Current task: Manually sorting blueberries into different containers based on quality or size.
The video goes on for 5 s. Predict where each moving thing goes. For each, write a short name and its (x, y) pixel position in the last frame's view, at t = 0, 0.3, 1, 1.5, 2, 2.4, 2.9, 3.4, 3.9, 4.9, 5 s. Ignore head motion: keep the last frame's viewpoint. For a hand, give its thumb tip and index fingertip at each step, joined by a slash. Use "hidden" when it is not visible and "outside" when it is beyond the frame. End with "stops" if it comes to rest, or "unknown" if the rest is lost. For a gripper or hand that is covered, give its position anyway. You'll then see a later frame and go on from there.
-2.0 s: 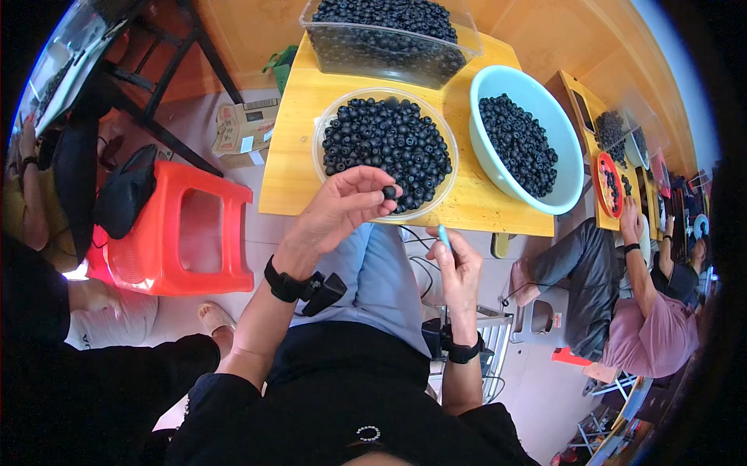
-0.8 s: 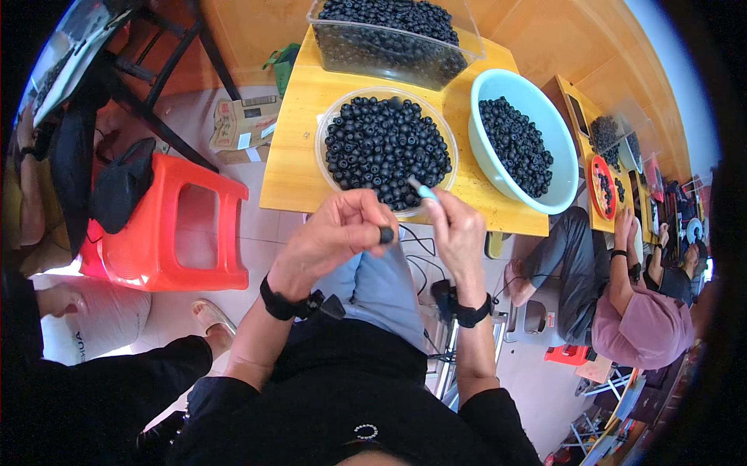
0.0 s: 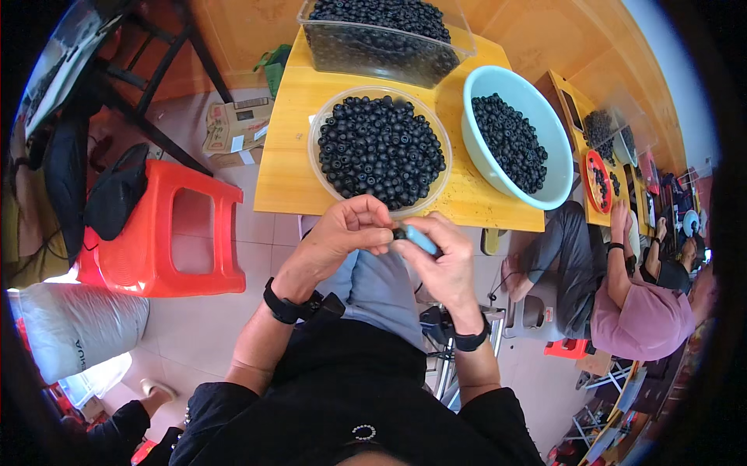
small blue-handled knife: (418, 239) (557, 162) (458, 230) (405, 229) (395, 225) (449, 198) (393, 229) (399, 225) (382, 235) (510, 199) (482, 217)
dark blueberry: (398, 234) (540, 153) hidden hidden hidden hidden hidden hidden hidden hidden hidden
dark blueberry: hidden hidden hidden (377, 204) (378, 208) (372, 221) (378, 210) (380, 209) hidden hidden hidden
left hand: (386, 233)/(384, 219) (337, 174)/(336, 167) (364, 172)/(360, 158) (366, 202)/(376, 190) (366, 204)/(377, 194) (362, 223)/(374, 211) (365, 206)/(372, 196) (368, 209)/(375, 199) (368, 226)/(370, 209) (351, 189)/(354, 186) (353, 165)/(352, 159)
right hand: (402, 242)/(408, 223) (546, 161)/(558, 145) (449, 230)/(455, 220) (399, 235)/(401, 221) (390, 233)/(396, 217) (442, 200)/(445, 193) (389, 238)/(395, 221) (394, 233)/(399, 217) (377, 248)/(380, 222) (501, 200)/(511, 184) (475, 217)/(484, 202)

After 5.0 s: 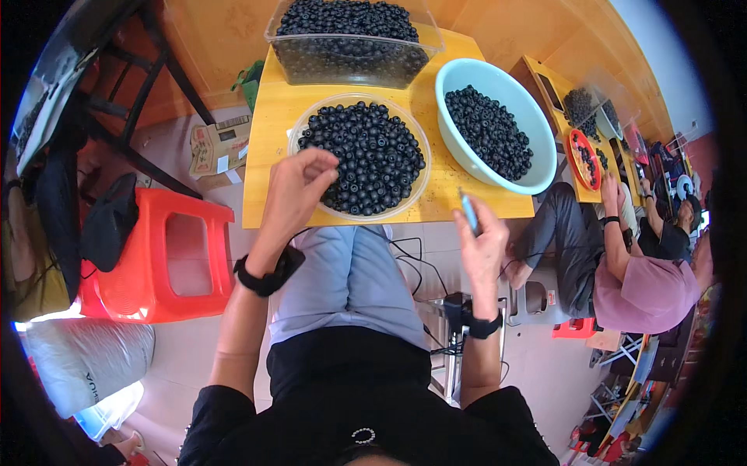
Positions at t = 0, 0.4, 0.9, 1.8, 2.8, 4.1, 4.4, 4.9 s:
small blue-handled knife: (468, 211) (428, 242) (420, 244) (394, 238) (426, 209) (539, 143) (492, 195) (450, 182)
dark blueberry: hidden hidden (352, 179) (374, 223) (360, 230) hidden hidden hidden
left hand: (335, 174)/(333, 167) (344, 163)/(346, 147) (341, 177)/(346, 165) (365, 226)/(368, 213) (349, 236)/(353, 226) (280, 169)/(275, 171) (273, 164)/(263, 166) (262, 158)/(259, 161)
right hand: (461, 212)/(468, 195) (419, 242)/(420, 233) (410, 246)/(414, 238) (386, 245)/(388, 232) (425, 216)/(423, 210) (518, 141)/(524, 132) (485, 188)/(492, 178) (452, 188)/(454, 180)

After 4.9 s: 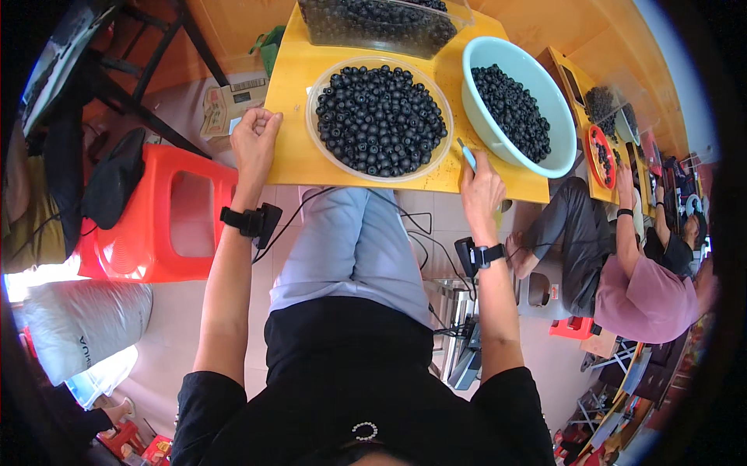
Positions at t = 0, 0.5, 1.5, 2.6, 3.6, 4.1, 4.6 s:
small blue-handled knife: (468, 156) (464, 150) (465, 148) (466, 149) (463, 156) (462, 172) (455, 190)
left hand: (277, 116)/(273, 120) (281, 109)/(274, 117) (285, 109)/(278, 115) (282, 110)/(275, 116) (363, 268)/(360, 268) (362, 282)/(367, 274) (331, 283)/(340, 276)
right hand: (469, 162)/(472, 155) (468, 161)/(471, 155) (468, 160)/(473, 154) (468, 159)/(472, 155) (468, 166)/(471, 159) (466, 177)/(470, 166) (458, 191)/(466, 174)

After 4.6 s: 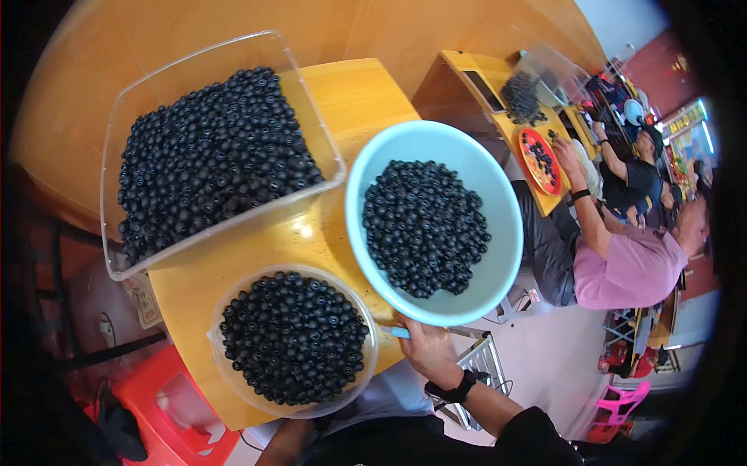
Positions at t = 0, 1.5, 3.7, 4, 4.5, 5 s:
small blue-handled knife: (399, 332) (408, 313) (338, 366) (358, 389) (352, 418) (352, 414)
left hand: (329, 396)/(333, 386) (279, 339)/(274, 333) (302, 423)/(301, 408) (309, 427)/(307, 417) (319, 432)/(312, 422) (305, 420)/(301, 407)
right hand: (402, 327)/(404, 310) (410, 317)/(410, 310) (352, 374)/(345, 359) (357, 401)/(349, 381) (330, 435)/(327, 427) (347, 424)/(344, 410)

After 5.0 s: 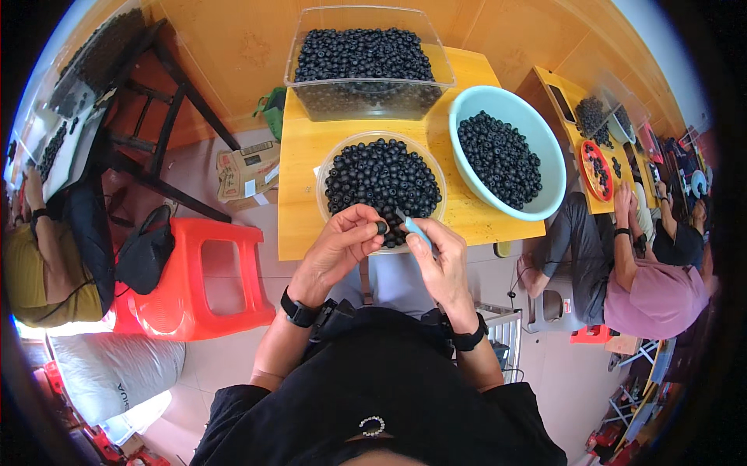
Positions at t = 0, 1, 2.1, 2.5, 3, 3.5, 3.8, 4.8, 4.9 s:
small blue-handled knife: (414, 230) (476, 212) (407, 234) (398, 237) (397, 236) (426, 215) (415, 233) (521, 173) (499, 186)
dark blueberry: hidden hidden (381, 219) (381, 224) (381, 223) (378, 231) (388, 237) (513, 159) hidden
left hand: (373, 227)/(375, 217) (346, 212)/(345, 206) (372, 220)/(381, 208) (372, 225)/(378, 214) (370, 223)/(374, 217) (371, 230)/(372, 222) (379, 236)/(378, 226) (342, 215)/(343, 214) (346, 214)/(346, 212)
right hand: (406, 237)/(408, 227) (471, 211)/(475, 198) (405, 238)/(406, 226) (397, 244)/(399, 230) (395, 242)/(397, 226) (426, 221)/(430, 215) (390, 246)/(392, 227) (501, 175)/(508, 160) (484, 190)/(490, 174)

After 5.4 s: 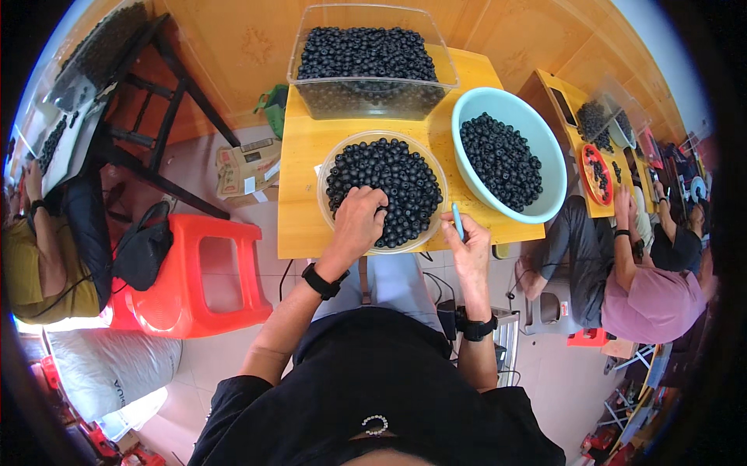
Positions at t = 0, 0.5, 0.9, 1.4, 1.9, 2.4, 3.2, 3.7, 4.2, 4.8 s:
small blue-handled knife: (458, 221) (444, 231) (440, 222) (404, 228) (399, 226) (416, 203) (402, 231) (508, 173) (462, 215) (449, 226)
dark blueberry: hidden hidden (376, 198) (383, 211) (381, 213) (373, 225) (379, 248) hidden hidden hidden
left hand: (381, 212)/(382, 204) (380, 213)/(381, 207) (366, 194)/(373, 186) (371, 210)/(382, 199) (371, 213)/(374, 208) (364, 228)/(367, 221) (373, 246)/(369, 234) (359, 216)/(354, 212) (381, 216)/(387, 203) (383, 211)/(384, 197)
right hand: (443, 223)/(442, 219) (435, 234)/(433, 230) (427, 227)/(424, 222) (403, 233)/(403, 223) (400, 233)/(401, 222) (418, 213)/(418, 208) (383, 245)/(381, 243) (489, 182)/(497, 168) (452, 218)/(455, 209) (439, 232)/(440, 224)

